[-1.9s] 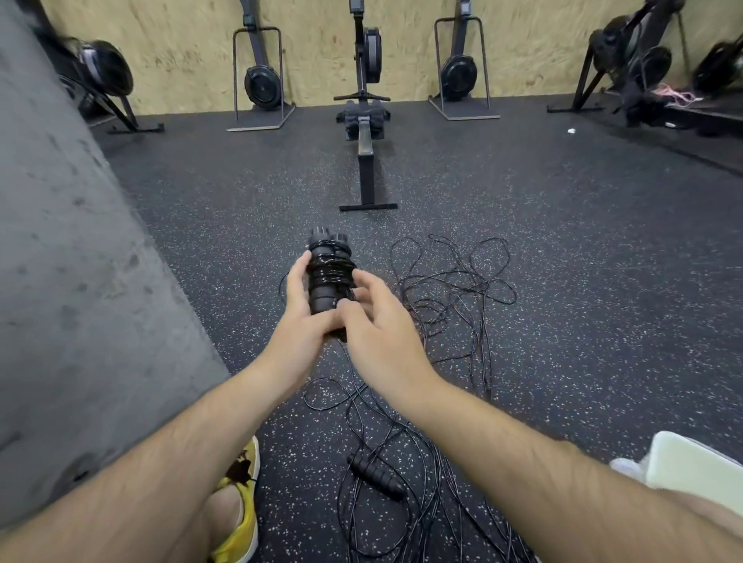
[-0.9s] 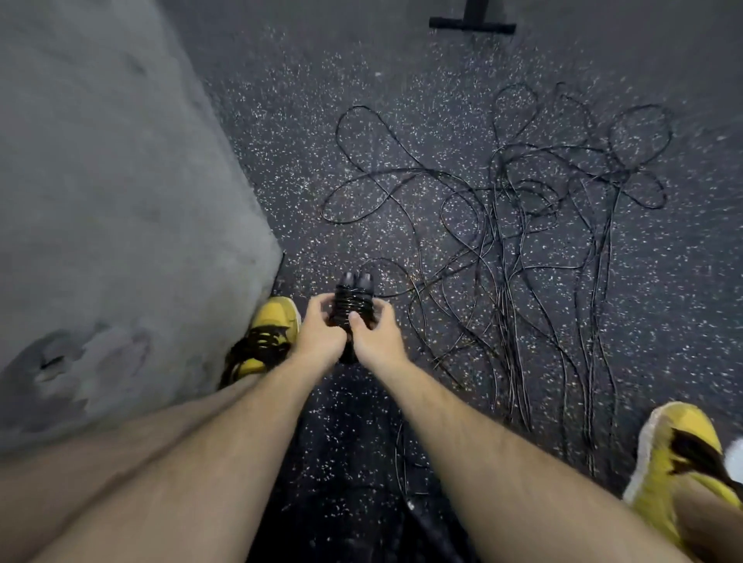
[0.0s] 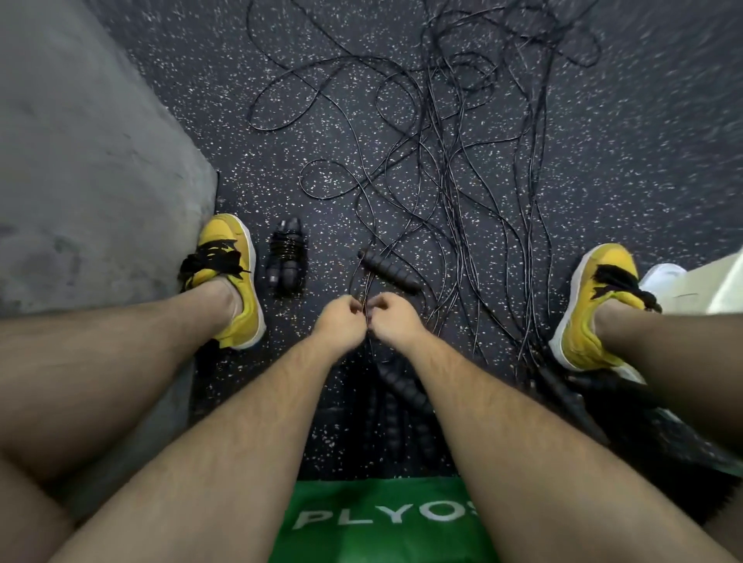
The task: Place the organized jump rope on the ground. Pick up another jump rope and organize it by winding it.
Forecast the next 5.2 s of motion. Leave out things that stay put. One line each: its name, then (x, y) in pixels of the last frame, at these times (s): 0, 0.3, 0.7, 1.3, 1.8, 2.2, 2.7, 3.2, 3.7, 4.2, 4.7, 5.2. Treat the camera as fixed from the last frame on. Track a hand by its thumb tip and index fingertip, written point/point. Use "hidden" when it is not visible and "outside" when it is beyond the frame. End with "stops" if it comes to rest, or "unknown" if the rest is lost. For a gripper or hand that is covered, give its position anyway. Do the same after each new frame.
black jump rope with foam handles: (366, 304) (363, 295) (375, 293) (372, 296) (361, 278) (390, 276) (342, 262) (390, 272) (392, 279) (378, 258) (423, 279) (373, 259)
black jump rope with foam handles: (391, 272) (391, 272) (379, 257) (380, 284) (391, 297) (383, 310) stops
left hand: (358, 314)/(360, 310) (367, 302)/(338, 276) (388, 289)/(394, 300) (366, 292)/(375, 294) (340, 232)/(354, 247) (393, 272)/(403, 274) (353, 263)/(326, 258) (397, 260)/(400, 256) (387, 270)/(395, 273) (355, 216)/(366, 234) (433, 303)/(441, 317) (328, 194)/(348, 177)
right hand: (374, 316)/(365, 312) (404, 310)/(398, 299) (385, 251)/(385, 266) (396, 283)/(401, 279) (368, 280)/(364, 292) (434, 254)/(431, 263) (428, 239)/(429, 231) (429, 238)/(442, 205) (410, 249)/(406, 230) (385, 250)/(380, 255) (428, 204)/(417, 217) (477, 364)/(452, 375)

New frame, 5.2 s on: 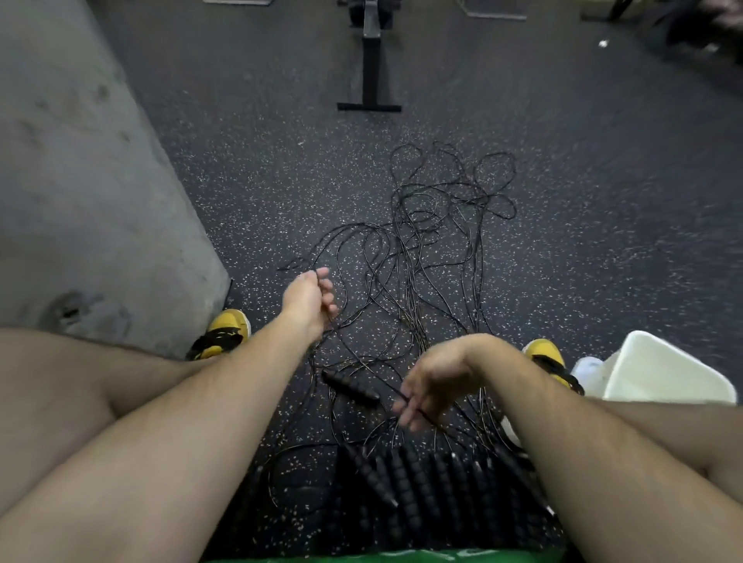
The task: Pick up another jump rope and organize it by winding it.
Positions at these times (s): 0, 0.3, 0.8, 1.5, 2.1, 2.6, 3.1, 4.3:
black jump rope with foam handles: (348, 342) (376, 313) (385, 98) (405, 130) (405, 128) (441, 136) (418, 148) (400, 224)
left hand: (316, 285)/(330, 275) (367, 332)/(376, 340) (409, 122)/(309, 31) (421, 106)/(405, 122) (403, 39)/(428, 70) (442, 137)/(458, 156) (436, 72)/(451, 87) (404, 212)/(413, 220)
right hand: (416, 402)/(398, 412) (373, 241)/(366, 259) (370, 12)/(349, 52) (391, 112)/(383, 134) (398, 136)/(388, 149) (446, 99)/(439, 103) (402, 188)/(399, 188) (422, 93)/(415, 112)

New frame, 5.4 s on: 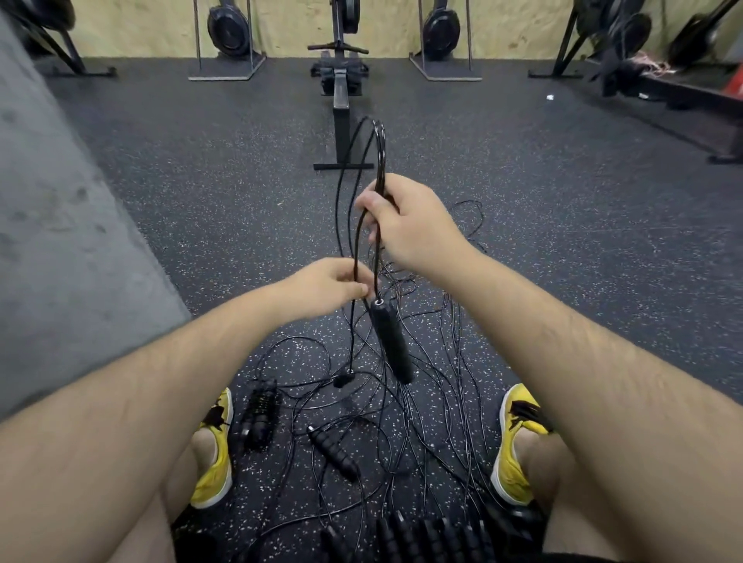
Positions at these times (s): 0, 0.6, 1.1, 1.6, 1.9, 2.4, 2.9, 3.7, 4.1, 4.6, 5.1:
black jump rope with foam handles: (377, 296) (373, 329) (364, 307) (377, 322) (363, 311) (378, 321) (353, 291) (341, 298) (342, 295) (371, 258) (366, 242)
left hand: (361, 288)/(375, 289) (355, 197)/(364, 209) (371, 261)/(380, 274) (361, 209)/(373, 214) (363, 220)/(382, 208) (389, 257)/(397, 270) (359, 202)/(370, 219) (329, 193)/(339, 211) (327, 194)/(339, 210) (329, 233)/(314, 229) (350, 263)/(348, 225)
right hand: (369, 196)/(363, 210) (355, 253)/(367, 256) (378, 191)/(376, 199) (371, 226)/(380, 235) (365, 233)/(373, 238) (376, 200)/(379, 211) (364, 308)/(372, 277) (345, 278)/(349, 272) (321, 283)/(338, 257) (376, 282)/(384, 243) (379, 262)/(393, 216)

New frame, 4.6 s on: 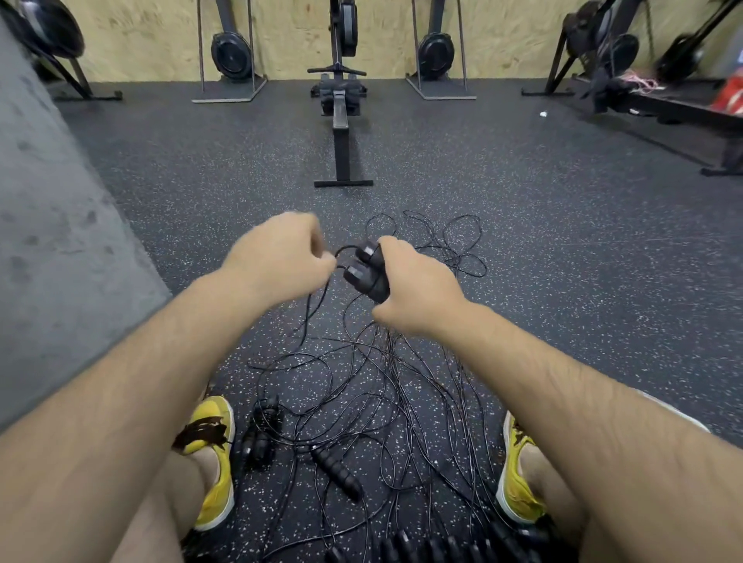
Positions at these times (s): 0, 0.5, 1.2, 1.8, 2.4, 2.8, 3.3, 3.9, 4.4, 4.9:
black jump rope with foam handles: (371, 276) (367, 261) (353, 214) (328, 233) (339, 243) (359, 254) (327, 231) (383, 268) (352, 245) (399, 289)
left hand: (331, 253)/(316, 250) (352, 282)/(349, 245) (343, 235)/(338, 201) (329, 278)/(301, 222) (346, 273)/(327, 228) (370, 284)/(359, 242) (340, 258)/(320, 218) (392, 300)/(389, 245) (361, 274)/(348, 217) (395, 322)/(402, 260)
right hand: (377, 299)/(384, 262) (379, 280)/(393, 235) (264, 296)/(256, 294) (373, 226)/(386, 242) (379, 237)/(374, 242) (399, 232)/(384, 237) (359, 282)/(378, 302) (398, 246)/(392, 250) (373, 295)/(394, 314) (408, 248)/(411, 251)

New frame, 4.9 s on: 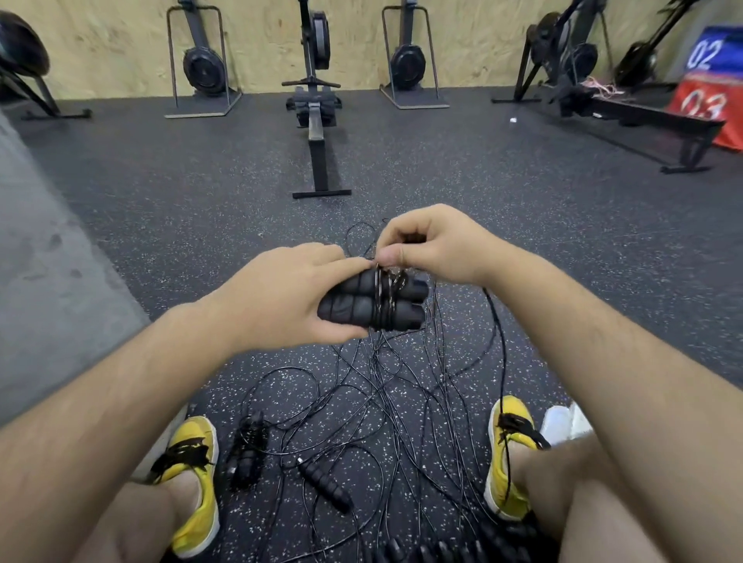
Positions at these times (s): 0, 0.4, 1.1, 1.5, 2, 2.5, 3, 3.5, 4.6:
black jump rope with foam handles: (369, 297) (338, 241) (350, 294) (334, 240) (330, 284) (352, 251) (314, 264) (375, 262) (354, 227)
left hand: (365, 330)/(371, 269) (333, 278)/(332, 216) (324, 324)/(355, 257) (323, 284)/(321, 216) (304, 305)/(329, 252) (330, 298)/(326, 225) (296, 291)/(304, 243) (341, 315)/(335, 244) (339, 277)/(312, 234)
right hand: (376, 258)/(379, 260) (342, 278)/(337, 298) (358, 259)/(363, 256) (335, 283)/(333, 305) (348, 277)/(356, 271) (363, 282)/(353, 300) (336, 285)/(348, 304) (375, 286)/(365, 290) (354, 269)/(348, 284)

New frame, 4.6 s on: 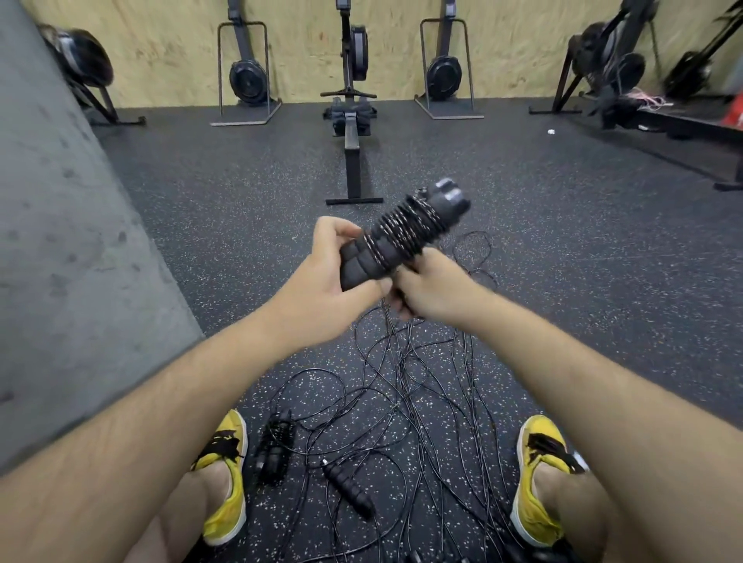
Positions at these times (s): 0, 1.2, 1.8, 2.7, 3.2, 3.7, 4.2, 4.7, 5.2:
black jump rope with foam handles: (401, 236) (376, 219) (368, 208) (369, 206) (377, 208) (380, 208) (385, 212) (366, 205) (375, 222)
left hand: (384, 284)/(361, 241) (377, 244)/(360, 179) (356, 216)/(355, 163) (368, 235)/(356, 164) (380, 240)/(363, 169) (387, 236)/(365, 171) (383, 243)/(371, 173) (365, 230)/(350, 168) (369, 237)/(360, 188)
right hand: (397, 276)/(392, 291) (386, 259)/(370, 183) (432, 234)/(407, 195) (408, 253)/(392, 250) (393, 263)/(398, 238) (410, 246)/(404, 258) (419, 255)/(397, 237) (377, 254)/(376, 225) (379, 246)/(373, 242)

